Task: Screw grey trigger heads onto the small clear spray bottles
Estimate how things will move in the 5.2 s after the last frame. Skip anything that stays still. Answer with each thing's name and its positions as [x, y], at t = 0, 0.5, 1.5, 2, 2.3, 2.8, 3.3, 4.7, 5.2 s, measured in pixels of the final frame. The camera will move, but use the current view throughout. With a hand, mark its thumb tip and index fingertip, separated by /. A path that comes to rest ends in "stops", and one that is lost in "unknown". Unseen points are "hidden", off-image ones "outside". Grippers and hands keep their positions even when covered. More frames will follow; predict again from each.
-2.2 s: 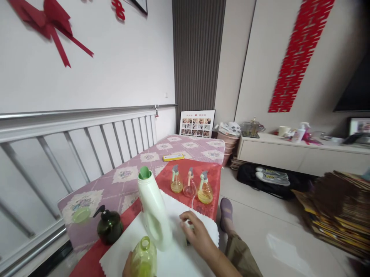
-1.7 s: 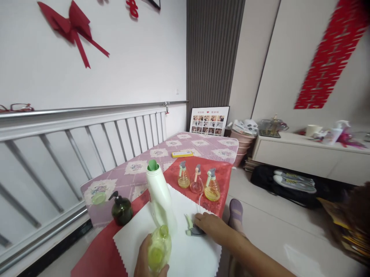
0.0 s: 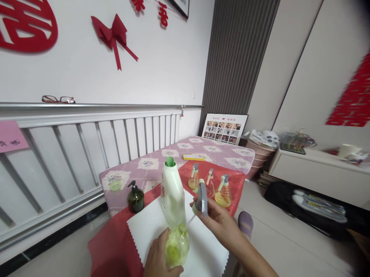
clear yellow-green spray bottle: [177, 246] [178, 249] [188, 254] [188, 257] [188, 258] [187, 258] [187, 258] [179, 260] [183, 254]
grey trigger spray head: [202, 198] [189, 217] [218, 232] [211, 228] [215, 222] [206, 230] [205, 233] [190, 235] [189, 238]
left hand: [171, 269]/[165, 230] [172, 274]/[168, 232] outside/[176, 237] outside/[176, 240] outside/[176, 241] outside/[176, 240] outside/[177, 240] outside/[174, 235] [185, 247]/[178, 237]
right hand: [195, 211]/[192, 204] [186, 228]/[182, 220] [209, 241]/[206, 230] [205, 240]/[200, 230] [207, 234]/[203, 226] [201, 243]/[196, 232] [198, 246]/[194, 236] [188, 251]/[184, 243] [185, 254]/[184, 246]

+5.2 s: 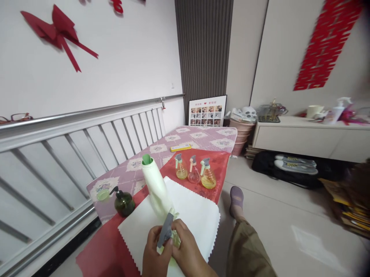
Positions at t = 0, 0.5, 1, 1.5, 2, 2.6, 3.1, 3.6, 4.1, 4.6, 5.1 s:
grey trigger spray head: [166, 229] [165, 228] [160, 234] [160, 236] [159, 232] [163, 230] [166, 229] [169, 227] stops
right hand: [173, 242]/[170, 236] [174, 247]/[168, 231] [165, 241]/[152, 228] [167, 232]/[162, 236] [168, 234]/[166, 235] [162, 235]/[160, 229] [160, 217]/[163, 219] [167, 236]/[160, 220] [167, 234]/[157, 219] [169, 235]/[158, 224] [162, 238]/[166, 230]

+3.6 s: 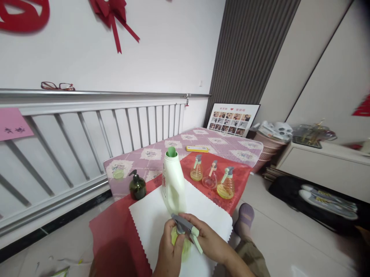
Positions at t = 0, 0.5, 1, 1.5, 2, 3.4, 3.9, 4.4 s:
right hand: [183, 233]/[176, 216] [183, 232]/[174, 214] [183, 233]/[174, 219] [178, 234]/[182, 228] [176, 230]/[184, 229] [179, 233]/[187, 232] [182, 235]/[178, 230] [182, 236]/[176, 220]

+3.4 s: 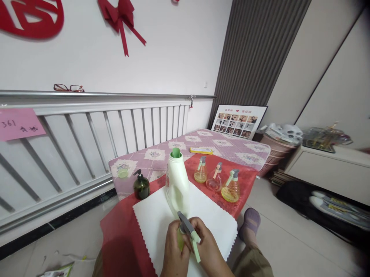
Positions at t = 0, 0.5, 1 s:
right hand: [183, 235]/[191, 234] [186, 236]/[183, 231] [186, 238]/[180, 221]

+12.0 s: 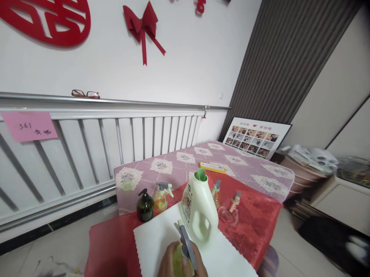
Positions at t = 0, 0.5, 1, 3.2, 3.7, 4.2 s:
grey trigger spray head: hidden hidden [195, 238] [228, 238] [234, 241] [234, 241]

